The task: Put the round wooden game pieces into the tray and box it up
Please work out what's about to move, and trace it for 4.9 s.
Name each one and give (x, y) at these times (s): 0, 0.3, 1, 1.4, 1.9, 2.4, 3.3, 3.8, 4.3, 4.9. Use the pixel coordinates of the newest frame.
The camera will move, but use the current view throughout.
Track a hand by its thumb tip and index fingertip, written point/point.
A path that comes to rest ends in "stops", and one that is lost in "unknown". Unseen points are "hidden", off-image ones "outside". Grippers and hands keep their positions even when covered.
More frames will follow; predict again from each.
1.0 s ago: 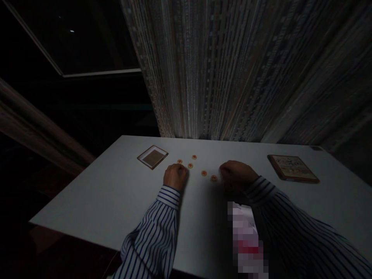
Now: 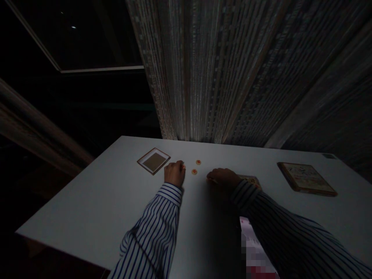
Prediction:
round wooden game piece with red character: (184, 166) (185, 164) (195, 166) (205, 170) (217, 176) (225, 181) (237, 183) hidden hidden hidden
left hand: (183, 168)/(183, 163) (185, 166)/(184, 161) (196, 169)/(194, 162) (205, 173)/(205, 165) (217, 178)/(216, 170) (225, 184)/(225, 175) (239, 192)/(238, 184) (246, 200)/(246, 198) (244, 199)/(244, 197) (241, 201)/(243, 197)
right hand: (210, 181)/(209, 181) (211, 181)/(210, 180) (223, 184)/(219, 179) (238, 183)/(233, 180) (259, 185)/(253, 182) (260, 189)/(254, 186) (257, 196)/(251, 193) (251, 201)/(248, 199) (252, 201)/(246, 198) (251, 203)/(243, 198)

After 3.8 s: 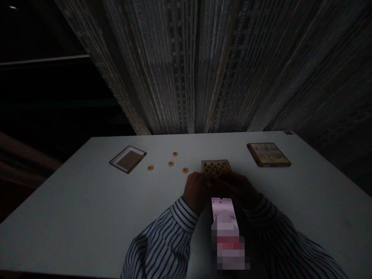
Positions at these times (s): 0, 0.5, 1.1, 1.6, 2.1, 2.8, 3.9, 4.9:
round wooden game piece with red character: hidden hidden hidden (210, 183) hidden hidden hidden (228, 173)
left hand: (213, 183)/(214, 180) (210, 182)/(212, 180) (209, 184)/(212, 180) (210, 180)/(209, 177) (212, 180)/(212, 179) (211, 181)/(213, 179) (211, 181)/(211, 178) (204, 178)/(205, 175)
right hand: (217, 182)/(215, 181) (217, 182)/(214, 181) (218, 184)/(212, 181) (219, 181)/(215, 177) (218, 184)/(213, 178) (218, 183)/(214, 179) (216, 187)/(211, 178) (215, 172)/(212, 167)

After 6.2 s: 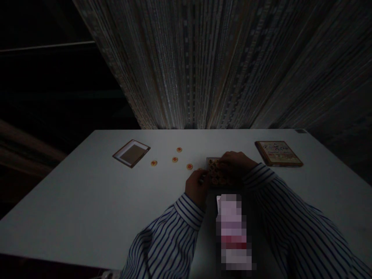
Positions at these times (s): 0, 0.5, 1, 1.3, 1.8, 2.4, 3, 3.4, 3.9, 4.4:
left hand: (207, 176)/(209, 173) (207, 176)/(209, 173) (206, 176)/(209, 173) (207, 176)/(209, 173) (206, 177)/(209, 174) (207, 177)/(208, 174) (209, 181)/(211, 174) (214, 183)/(213, 175) (212, 186)/(212, 175) (211, 186)/(212, 175)
right hand: (219, 165)/(218, 164) (220, 166)/(216, 163) (222, 168)/(219, 166) (222, 168)/(219, 166) (222, 168)/(218, 166) (227, 163)/(222, 160) (239, 173)/(234, 167) stops

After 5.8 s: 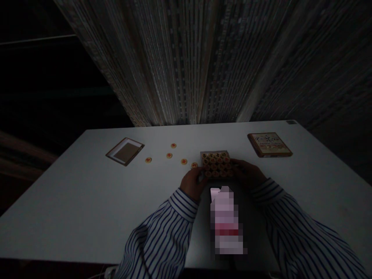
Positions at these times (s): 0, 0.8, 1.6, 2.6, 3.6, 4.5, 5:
round wooden game piece with red character: (184, 161) (184, 161) (184, 161) hidden (186, 162) (193, 149) (202, 146)
left hand: (206, 179)/(206, 169) (204, 174)/(204, 172) (197, 167)/(198, 165) (187, 161)/(186, 152) (185, 161)/(184, 162) (195, 151)/(195, 149) (203, 149)/(203, 144)
right hand: (232, 167)/(227, 160) (233, 166)/(228, 159) (239, 157)/(235, 155) (213, 142)/(209, 141) (214, 145)/(210, 143) (218, 142)/(214, 141) (218, 143)/(215, 145)

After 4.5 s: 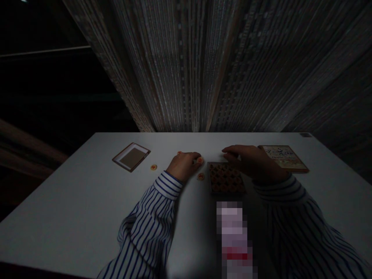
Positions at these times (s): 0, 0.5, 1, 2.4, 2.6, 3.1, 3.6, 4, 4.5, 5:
round wooden game piece with red character: (199, 160) (209, 158) (213, 160) (213, 160) (213, 159) (212, 159) (211, 159) (211, 161) hidden hidden
left hand: (201, 163)/(201, 159) (210, 162)/(210, 155) (213, 164)/(213, 157) (213, 162)/(213, 160) (211, 160)/(212, 158) (210, 159)/(212, 158) (210, 159)/(211, 159) (206, 160)/(209, 158) (204, 163)/(206, 163) (203, 164)/(205, 165)
right hand: (226, 155)/(221, 153) (226, 156)/(223, 158) (217, 160)/(217, 160) (218, 164)/(214, 164) (217, 161)/(214, 161) (214, 164)/(210, 159) (214, 165)/(210, 159) (213, 163)/(211, 161) (214, 166)/(214, 166) (212, 170)/(213, 169)

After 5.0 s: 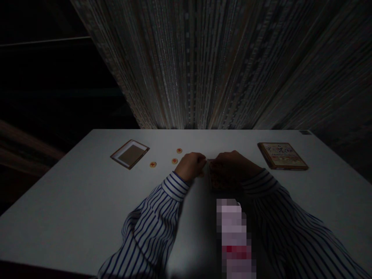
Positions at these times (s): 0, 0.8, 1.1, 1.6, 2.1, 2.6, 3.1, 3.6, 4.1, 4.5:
right hand: (213, 166)/(215, 166) (214, 168)/(214, 168) (215, 168)/(214, 168) (215, 168)/(215, 169) (215, 168)/(216, 169) (215, 168)/(216, 168) (215, 169)/(215, 168) (223, 168)/(218, 166) (223, 168)/(220, 167) (225, 156)/(223, 157)

